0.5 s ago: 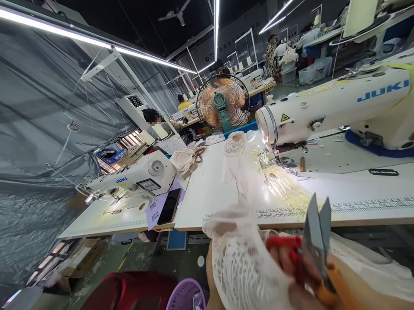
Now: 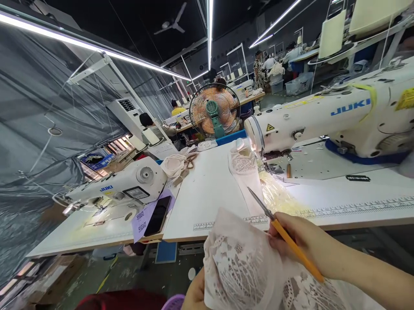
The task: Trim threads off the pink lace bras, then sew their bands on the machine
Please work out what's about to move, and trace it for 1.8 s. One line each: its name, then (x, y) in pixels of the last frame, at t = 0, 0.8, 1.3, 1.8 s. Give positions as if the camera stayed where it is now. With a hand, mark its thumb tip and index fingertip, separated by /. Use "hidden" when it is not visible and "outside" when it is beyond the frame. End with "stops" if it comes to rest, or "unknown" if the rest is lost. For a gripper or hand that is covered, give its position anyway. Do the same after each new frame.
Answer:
orange and red handled scissors: (279, 228) (291, 244) (275, 246) (271, 235)
pink lace bra: (259, 271) (290, 299) (298, 293) (308, 282)
right hand: (269, 242)/(283, 243) (293, 253)/(298, 255) (279, 251)/(285, 246) (274, 240)/(280, 236)

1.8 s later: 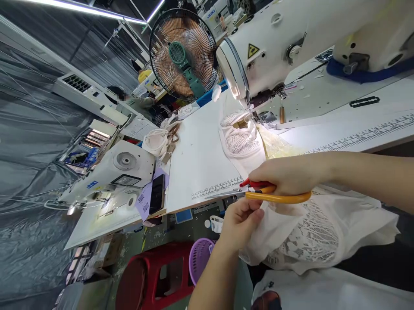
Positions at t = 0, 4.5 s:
orange and red handled scissors: (262, 193) (343, 214)
pink lace bra: (301, 228) (283, 255)
left hand: (267, 210)/(264, 214) (274, 215)/(262, 182)
right hand: (265, 196)/(271, 192) (325, 235)/(322, 226)

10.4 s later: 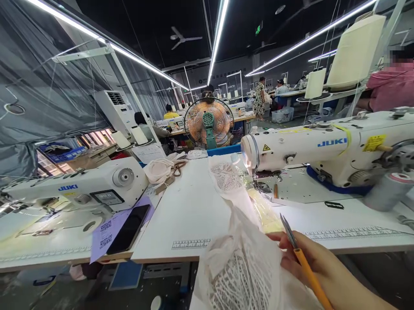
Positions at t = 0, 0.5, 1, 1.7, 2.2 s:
orange and red handled scissors: (300, 257) (254, 300) (275, 278) (267, 272) (265, 267)
pink lace bra: (243, 271) (251, 270) outside outside outside
right hand: (278, 257)/(274, 250) outside (288, 281)/(280, 283) (269, 285)/(278, 279) (267, 278)/(274, 271)

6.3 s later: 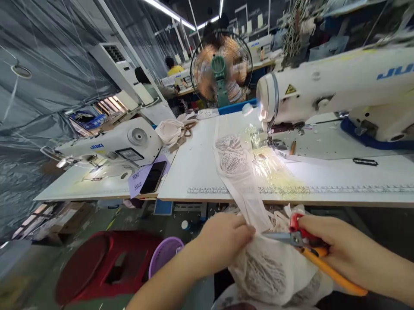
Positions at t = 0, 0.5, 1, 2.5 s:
orange and red handled scissors: (305, 247) (327, 252) hidden (300, 230)
pink lace bra: (275, 267) (270, 261) (270, 260) (274, 244)
left hand: (250, 240)/(255, 235) (233, 224)/(232, 227) (264, 218)/(256, 192) (249, 202)/(243, 206)

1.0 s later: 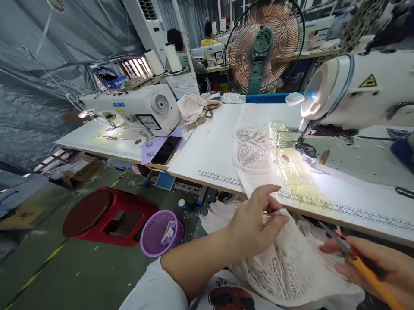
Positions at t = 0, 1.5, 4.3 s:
orange and red handled scissors: hidden (319, 242) (340, 214)
pink lace bra: (285, 263) (289, 248) (287, 253)
left hand: (285, 220)/(282, 191) (272, 199)/(260, 201) (287, 212)/(280, 214)

